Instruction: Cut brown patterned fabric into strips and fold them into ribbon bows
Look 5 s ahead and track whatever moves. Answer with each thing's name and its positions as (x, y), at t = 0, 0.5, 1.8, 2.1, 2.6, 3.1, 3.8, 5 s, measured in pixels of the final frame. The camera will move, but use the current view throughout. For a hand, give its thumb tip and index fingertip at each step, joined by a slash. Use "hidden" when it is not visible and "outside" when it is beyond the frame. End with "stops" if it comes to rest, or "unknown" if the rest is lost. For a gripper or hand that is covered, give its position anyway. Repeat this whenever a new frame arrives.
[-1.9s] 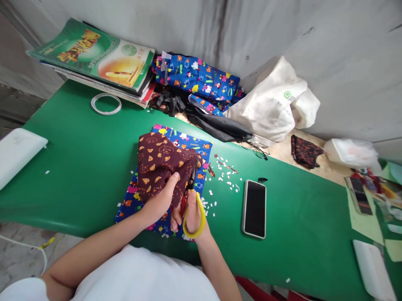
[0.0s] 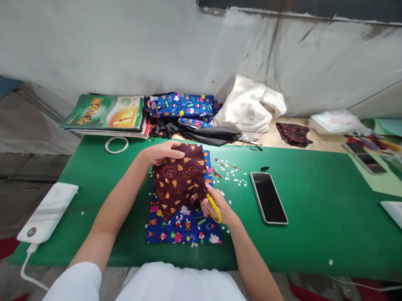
left hand: (187, 156)/(191, 155) (191, 162)/(198, 158) (197, 168)/(196, 167) (197, 170)/(199, 170) (199, 173)/(196, 173) stops
right hand: (201, 198)/(199, 197) (199, 194)/(204, 197) (197, 194)/(209, 194) (197, 196)/(208, 194) (199, 196)/(210, 193) (198, 196)/(211, 193) stops

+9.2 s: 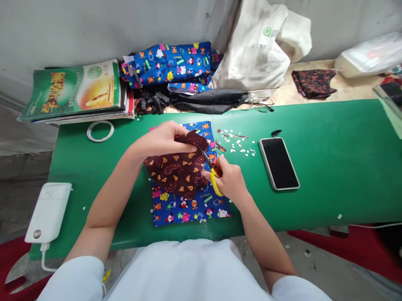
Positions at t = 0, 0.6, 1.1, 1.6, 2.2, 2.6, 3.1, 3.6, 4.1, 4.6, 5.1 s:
left hand: (197, 150)/(198, 151) (197, 151)/(196, 154) (199, 155)/(195, 159) (199, 157)/(197, 159) (199, 157)/(199, 158) (198, 158)/(200, 159) (197, 154)/(197, 153) (194, 151)/(197, 152) (193, 152)/(189, 156) (194, 154)/(189, 158) (195, 155)/(186, 158)

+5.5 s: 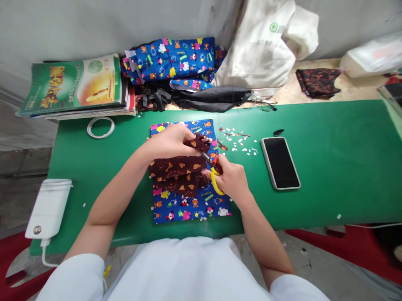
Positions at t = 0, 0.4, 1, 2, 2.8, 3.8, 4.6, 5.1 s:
scissors with yellow and red handles: (212, 166) (212, 165) (212, 165) (213, 166) (213, 165) (213, 167) (212, 166) (222, 167)
left hand: (197, 153)/(190, 157) (198, 153)/(191, 156) (196, 149)/(182, 154) (199, 153)/(192, 158) (198, 152)/(193, 157) (197, 151)/(193, 159) (194, 154)/(182, 158) (180, 151)/(176, 157)
right hand: (201, 169)/(214, 168) (204, 167)/(215, 168) (202, 168)/(214, 167) (203, 169)/(216, 166) (204, 167)/(215, 167) (204, 170)/(217, 168) (203, 170)/(215, 170) (208, 165)/(223, 169)

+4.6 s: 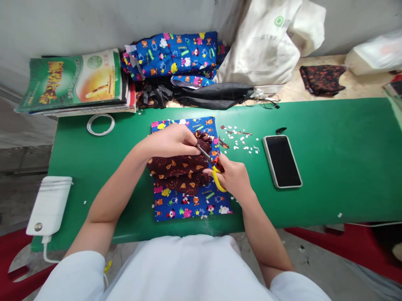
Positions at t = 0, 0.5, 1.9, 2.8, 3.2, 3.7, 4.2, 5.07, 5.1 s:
brown patterned fabric: (179, 168) (176, 167) (138, 158) stops
scissors with yellow and red handles: (214, 164) (224, 165) (239, 158) (227, 157) (227, 162) (205, 156) (227, 146) (220, 150) (220, 150)
brown patterned fabric strip: hidden (199, 145) (224, 136) (194, 152) (196, 159) (187, 154) (194, 156) (190, 162) (190, 162)
left hand: (196, 151)/(184, 156) (182, 148)/(178, 155) (201, 145)/(200, 153) (189, 165)/(187, 171) (187, 162)/(189, 167) (183, 166)/(184, 171) (189, 173)/(185, 174) (187, 170)/(187, 174) (186, 170)/(187, 173)
right hand: (205, 168)/(217, 168) (210, 163)/(225, 167) (225, 157)/(236, 164) (210, 160)/(228, 155) (205, 163)/(215, 156) (184, 155)/(194, 149) (204, 143)/(214, 146) (195, 149)/(206, 152) (196, 149)/(206, 152)

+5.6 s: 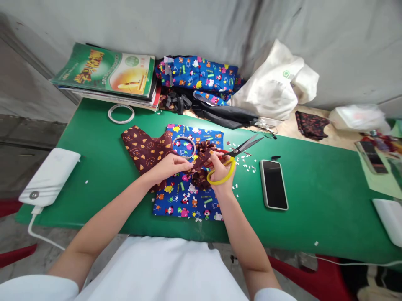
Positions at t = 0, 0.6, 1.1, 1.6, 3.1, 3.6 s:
scissors with yellow and red handles: (231, 157) (231, 158) (232, 158) (230, 156) (194, 170) (211, 161)
brown patterned fabric strip: (201, 161) (201, 158) (201, 159) (198, 153) (174, 146) (193, 144)
left hand: (194, 165)/(192, 171) (193, 160)/(190, 169) (194, 164)/(182, 171) (189, 158)/(178, 163) (167, 141)/(159, 151) (182, 149)/(170, 155)
right hand: (210, 151)/(213, 156) (214, 152)/(216, 157) (215, 152)/(216, 156) (211, 151)/(213, 155) (207, 156)/(188, 180) (222, 151)/(203, 170)

